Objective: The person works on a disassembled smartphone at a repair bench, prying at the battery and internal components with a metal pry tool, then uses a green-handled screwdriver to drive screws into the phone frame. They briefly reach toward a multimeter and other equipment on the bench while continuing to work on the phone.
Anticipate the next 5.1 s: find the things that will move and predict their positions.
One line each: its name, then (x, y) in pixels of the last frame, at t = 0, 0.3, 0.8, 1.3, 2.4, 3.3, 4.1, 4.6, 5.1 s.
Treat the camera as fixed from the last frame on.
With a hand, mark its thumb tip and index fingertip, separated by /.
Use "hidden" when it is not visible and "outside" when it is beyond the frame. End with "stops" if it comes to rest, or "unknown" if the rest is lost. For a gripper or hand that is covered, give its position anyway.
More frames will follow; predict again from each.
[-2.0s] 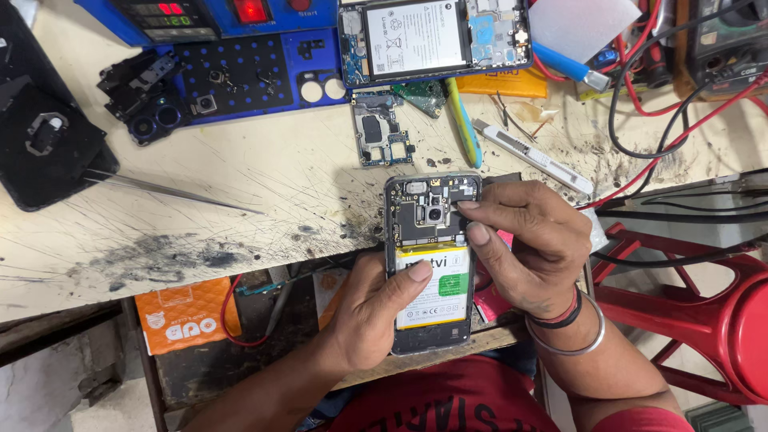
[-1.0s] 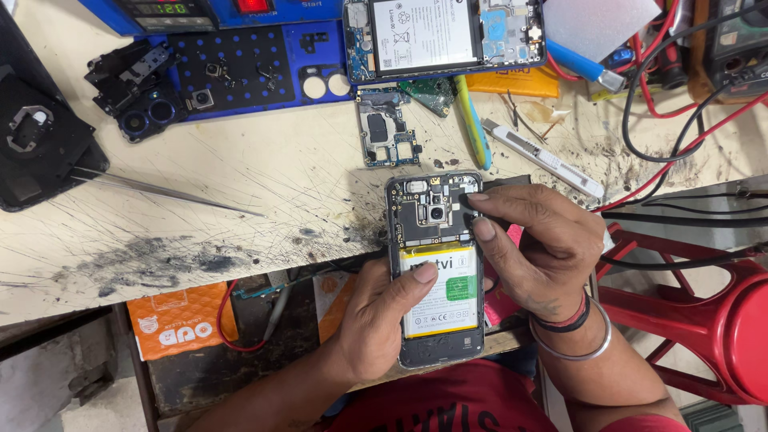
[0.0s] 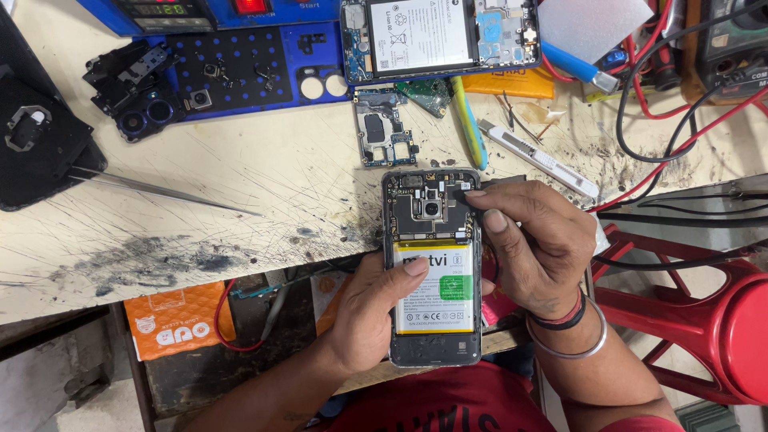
opened smartphone with yellow-edged battery: (432, 266) (433, 267) (436, 270) (436, 267) (438, 262) (436, 256) (434, 256) (426, 254) (394, 249)
left hand: (416, 261)/(460, 254) (413, 262)/(460, 250) (413, 258)/(469, 249) (414, 264)/(457, 260) (428, 263)/(467, 257) (429, 260)/(458, 249) (428, 263)/(457, 250) (421, 263)/(456, 251) (386, 262)/(407, 233)
right hand: (491, 209)/(480, 196) (495, 211)/(482, 197) (498, 212)/(485, 199) (496, 212)/(489, 197) (493, 208)/(484, 194) (492, 208)/(483, 194) (495, 209)/(482, 196) (526, 210)/(512, 193) (523, 268)/(528, 254)

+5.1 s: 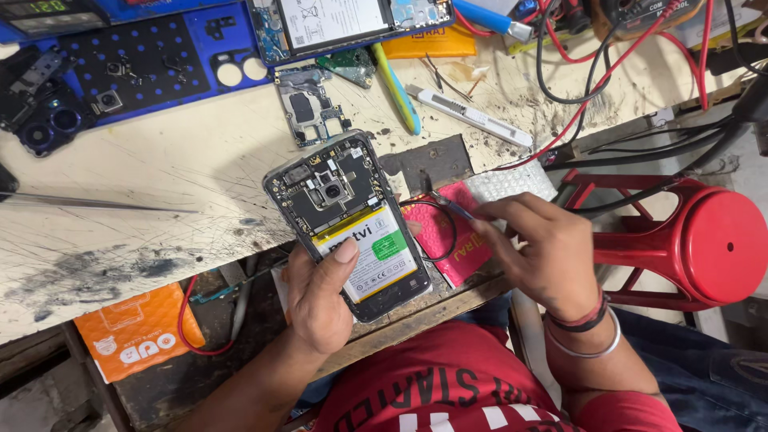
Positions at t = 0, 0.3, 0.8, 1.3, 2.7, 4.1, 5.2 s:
opened smartphone with yellow-edged battery: (350, 228) (360, 229) (372, 229) (370, 229) (409, 246) (394, 228) (416, 249)
long metal tweezers: (98, 204) (98, 204) (98, 204) (98, 204) (98, 204) hidden (583, 282)
small blue screwdriver: (466, 215) (471, 218) (489, 229) (478, 228) hidden (506, 241) (506, 241)
left hand: (344, 242)/(361, 211) (353, 245)/(365, 217) (372, 242)/(403, 226) (367, 240)/(393, 223) (414, 258)/(441, 224) (355, 255)/(412, 222) (416, 323)/(380, 192)
right hand: (479, 227)/(482, 213) (478, 234)/(485, 218) (509, 241)/(497, 220) (503, 242)/(490, 220) (346, 216)/(326, 182) (470, 263)/(470, 251) (503, 296)/(517, 278)

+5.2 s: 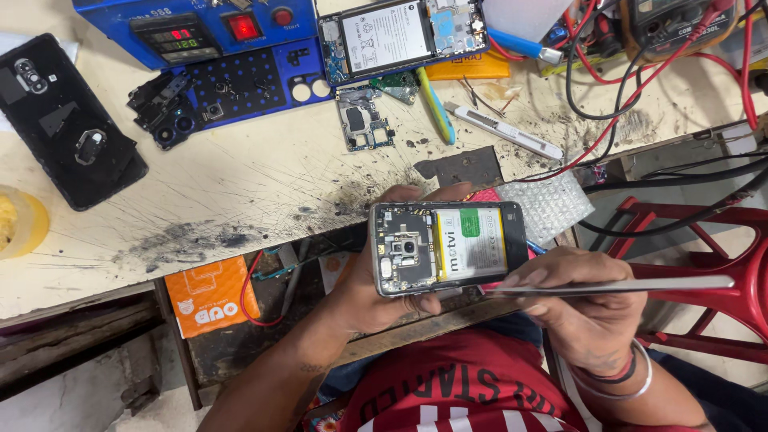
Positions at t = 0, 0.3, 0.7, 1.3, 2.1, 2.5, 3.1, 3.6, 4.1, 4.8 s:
long metal tweezers: (606, 287) (576, 297) (568, 313) (556, 322) (540, 327) (527, 352) (512, 359) (511, 353) (537, 336) (528, 335)
left hand: (442, 313)/(418, 194) (422, 311)/(420, 186) (421, 314)/(414, 185) (422, 314)/(415, 194) (431, 321)/(418, 204) (432, 320)/(417, 206) (431, 319)/(416, 197) (429, 317)/(414, 201) (436, 319)/(418, 205) (440, 323)/(417, 201)
right hand: (530, 299)/(544, 284) (501, 303)/(515, 283) (481, 300)/(504, 289) (472, 307)/(494, 292) (462, 314)/(477, 295) (448, 320)/(468, 309) (442, 322)/(463, 312) (442, 318)/(464, 309) (461, 314)/(485, 301) (453, 315)/(468, 300)

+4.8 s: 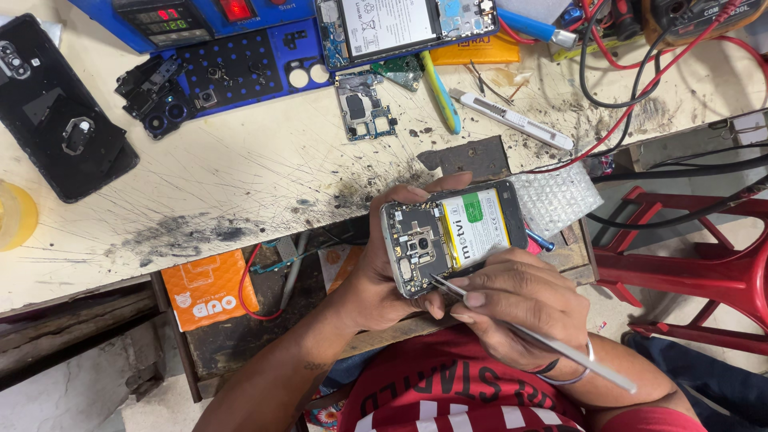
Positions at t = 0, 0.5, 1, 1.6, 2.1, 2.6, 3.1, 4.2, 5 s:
long metal tweezers: (534, 334) (514, 347) (513, 347) (563, 313) (551, 325) (552, 333) (549, 346) (521, 335) (504, 338)
left hand: (443, 319)/(420, 193) (430, 318)/(417, 193) (434, 317)/(419, 192) (425, 308)/(420, 181) (421, 313)/(425, 184) (420, 314)/(432, 182) (425, 312)/(438, 182) (412, 305)/(432, 181) (414, 302)/(432, 182)
right hand: (457, 310)/(472, 296) (444, 313)/(465, 302) (447, 310)/(464, 302) (490, 289)/(502, 280) (475, 304)/(487, 292) (476, 314)/(483, 298) (470, 314)/(475, 302) (458, 306)/(464, 302) (467, 313)/(458, 307)

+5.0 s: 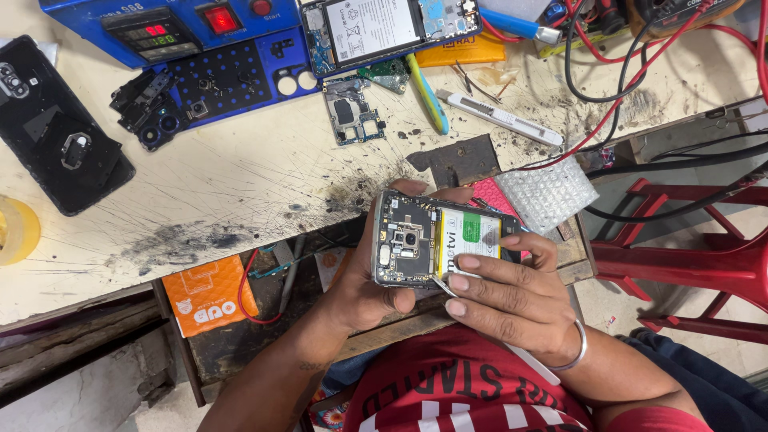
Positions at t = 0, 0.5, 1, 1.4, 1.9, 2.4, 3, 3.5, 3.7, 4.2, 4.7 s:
opened smartphone with yellow-edged battery: (446, 244) (446, 241) (447, 241) (446, 241) (446, 240) (436, 239) (433, 252) (426, 260) (424, 261) (413, 280) (403, 290)
long metal tweezers: (500, 336) (498, 335) (496, 335) (495, 335) (496, 335) (513, 317) (546, 288) (519, 256) (515, 255) (500, 277) (497, 304)
left hand: (405, 302)/(424, 183) (405, 302)/(423, 180) (405, 302)/(421, 181) (404, 299)/(421, 181) (404, 300)/(418, 181) (431, 296)/(407, 196) (449, 277)/(403, 228) (373, 260)/(389, 243) (375, 263)/(384, 247) (382, 296)/(370, 270) (389, 325)/(361, 272)
right hand: (463, 311)/(453, 306) (464, 309)/(451, 304) (460, 305)/(450, 303) (460, 304)/(449, 302) (458, 303)/(448, 301) (459, 289)/(464, 289) (479, 286)/(481, 271) (454, 267)/(453, 254) (450, 271)/(448, 257) (441, 296)/(436, 281) (433, 315)/(424, 305)

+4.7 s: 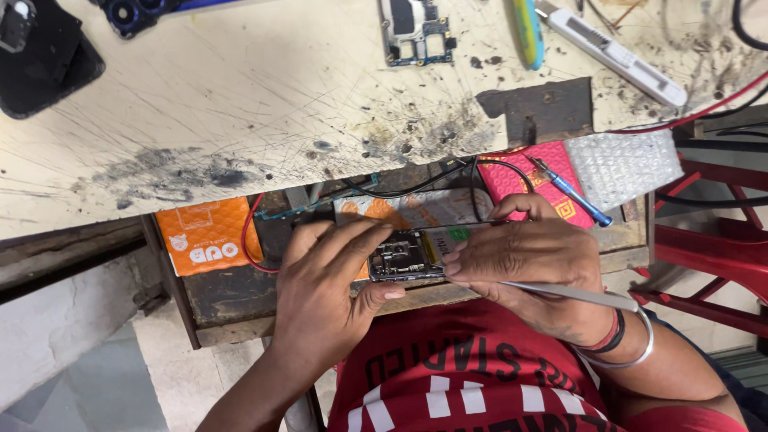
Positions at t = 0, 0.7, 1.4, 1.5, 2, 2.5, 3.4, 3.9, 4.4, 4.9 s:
opened smartphone with yellow-edged battery: (432, 254) (430, 251) (428, 251) (428, 251) (427, 242) (426, 234) stops
long metal tweezers: (546, 288) (538, 295) (539, 291) (539, 291) (539, 249) (515, 225) (528, 225) stops
left hand: (411, 290)/(382, 226) (397, 272)/(393, 240) (386, 282)/(382, 271) (387, 280)/(384, 271) (395, 264)/(384, 247) (392, 250)/(384, 233) stops
right hand: (466, 287)/(458, 276) (459, 294)/(455, 281) (461, 291)/(456, 274) (461, 292)/(455, 275) (459, 260)/(457, 245) (452, 248)/(452, 229) stops

